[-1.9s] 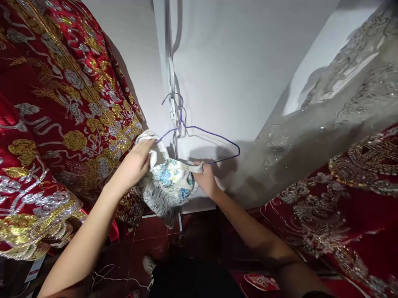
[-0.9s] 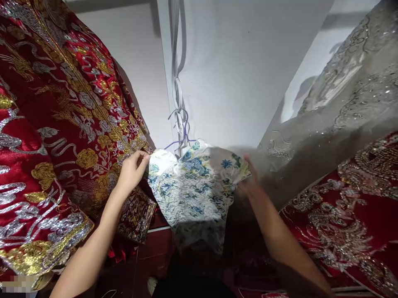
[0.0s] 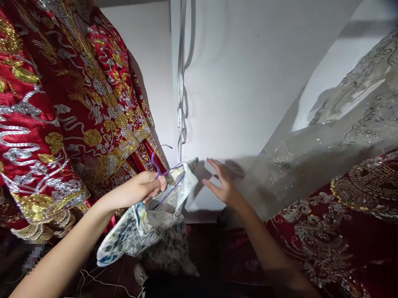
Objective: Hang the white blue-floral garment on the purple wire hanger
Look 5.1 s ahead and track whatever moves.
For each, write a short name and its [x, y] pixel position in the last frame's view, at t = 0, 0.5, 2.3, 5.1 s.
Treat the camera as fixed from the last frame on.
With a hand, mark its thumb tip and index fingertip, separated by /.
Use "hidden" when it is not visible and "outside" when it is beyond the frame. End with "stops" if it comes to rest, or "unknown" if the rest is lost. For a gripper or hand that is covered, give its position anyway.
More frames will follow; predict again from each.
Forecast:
white blue-floral garment: [157, 225] [154, 191] [177, 180] [172, 215]
purple wire hanger: [163, 184] [155, 158] [170, 151] [170, 151]
left hand: [168, 179]/[164, 192] [160, 148]/[158, 160] [184, 199]/[177, 197] [165, 210]/[172, 208]
right hand: [206, 181]/[206, 164] [205, 149]/[203, 152] [180, 209]/[178, 210] [167, 194]/[167, 197]

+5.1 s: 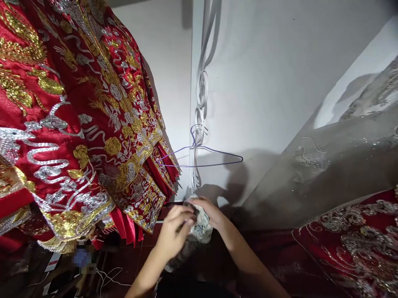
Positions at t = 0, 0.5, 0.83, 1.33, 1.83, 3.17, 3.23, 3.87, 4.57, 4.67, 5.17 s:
white blue-floral garment: [199, 225] [201, 216] [192, 216] [190, 209] [186, 210] [203, 192] [202, 192] [221, 236] [223, 205] [221, 200] [193, 192]
purple wire hanger: [197, 152] [197, 152] [197, 152] [197, 152] [197, 152] [201, 157] [200, 157] [201, 191] [237, 142] [234, 137] [209, 151]
left hand: [193, 221]/[199, 218] [178, 213]/[178, 217] [158, 209]/[163, 209] [153, 196]/[157, 189] [150, 189]/[151, 179] [177, 164]/[182, 168] [178, 164]/[182, 165] [185, 174]/[185, 187] unknown
right hand: [190, 202]/[189, 204] [206, 180]/[200, 171] [216, 188]/[211, 185] [223, 195]/[217, 188] [219, 192]/[218, 191] unknown

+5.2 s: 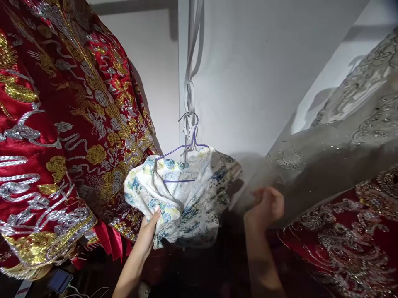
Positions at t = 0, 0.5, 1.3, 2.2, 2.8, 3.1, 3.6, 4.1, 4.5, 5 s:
white blue-floral garment: [183, 199] [174, 195] [199, 183] [192, 198] [191, 195] [182, 192] [198, 198] [195, 249] [192, 233] [184, 219]
left hand: [158, 209]/[157, 203] [170, 215]/[176, 214] [188, 218]/[190, 218] [192, 193]/[193, 175] [186, 173]/[187, 175] [129, 170]/[131, 171] [180, 218]/[179, 217] [194, 220]/[196, 221] [182, 238]/[186, 233] [148, 211]/[151, 215]
right hand: [260, 187]/[255, 188] [185, 221]/[185, 227] [188, 209]/[189, 219] [207, 178]/[204, 188] [195, 182]/[195, 193] [197, 201]/[199, 214] [196, 220]/[196, 230] [190, 235]/[190, 229] [207, 185]/[203, 171] [207, 184]/[212, 190]

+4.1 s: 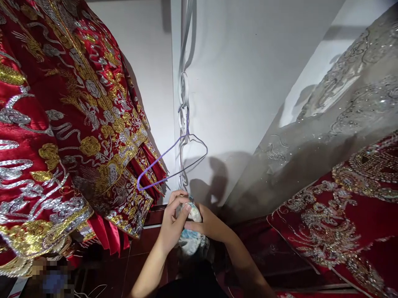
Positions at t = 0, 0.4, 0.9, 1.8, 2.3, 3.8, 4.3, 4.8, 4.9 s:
white blue-floral garment: [192, 232] [189, 219] [180, 207] [181, 194] [182, 200] [213, 190] [198, 181] [195, 231] [175, 255]
purple wire hanger: [180, 151] [180, 151] [180, 151] [180, 151] [180, 151] [192, 145] [194, 145] [175, 172] [170, 195]
left hand: [190, 206]/[193, 207] [179, 225]/[183, 220] [145, 202]/[149, 206] [145, 176]/[149, 176] [144, 191]/[147, 192] [155, 149]/[156, 144] [150, 148]/[148, 149] [178, 166]/[183, 164] [173, 181]/[180, 183]
right hand: [187, 221]/[187, 215] [202, 174]/[198, 161] [202, 173]/[207, 179] [206, 170]/[205, 172] [207, 168]/[207, 172] unknown

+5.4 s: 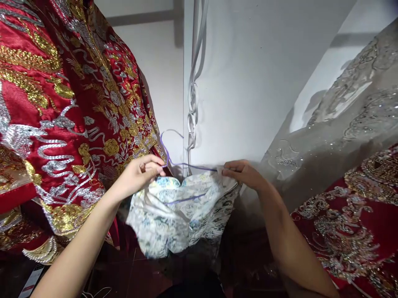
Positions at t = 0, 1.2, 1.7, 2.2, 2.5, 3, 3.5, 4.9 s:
white blue-floral garment: [182, 211] [202, 177] [188, 178] [179, 182] [182, 181] [186, 182] [198, 178] [178, 180]
purple wire hanger: [175, 174] [198, 147] stops
left hand: [167, 168]/[167, 167] [189, 172]/[184, 177] [188, 186]/[187, 187] [184, 194]/[185, 192] [190, 197]/[190, 203] [188, 199]/[189, 196] [198, 213]/[200, 210] [125, 169]/[126, 177]
right hand: [223, 174]/[227, 176] [243, 149]/[238, 154] [201, 200]/[197, 206] [192, 203]/[193, 213] [195, 201]/[196, 213] [203, 204]/[201, 217] [195, 209]/[196, 222] [199, 197]/[204, 208]

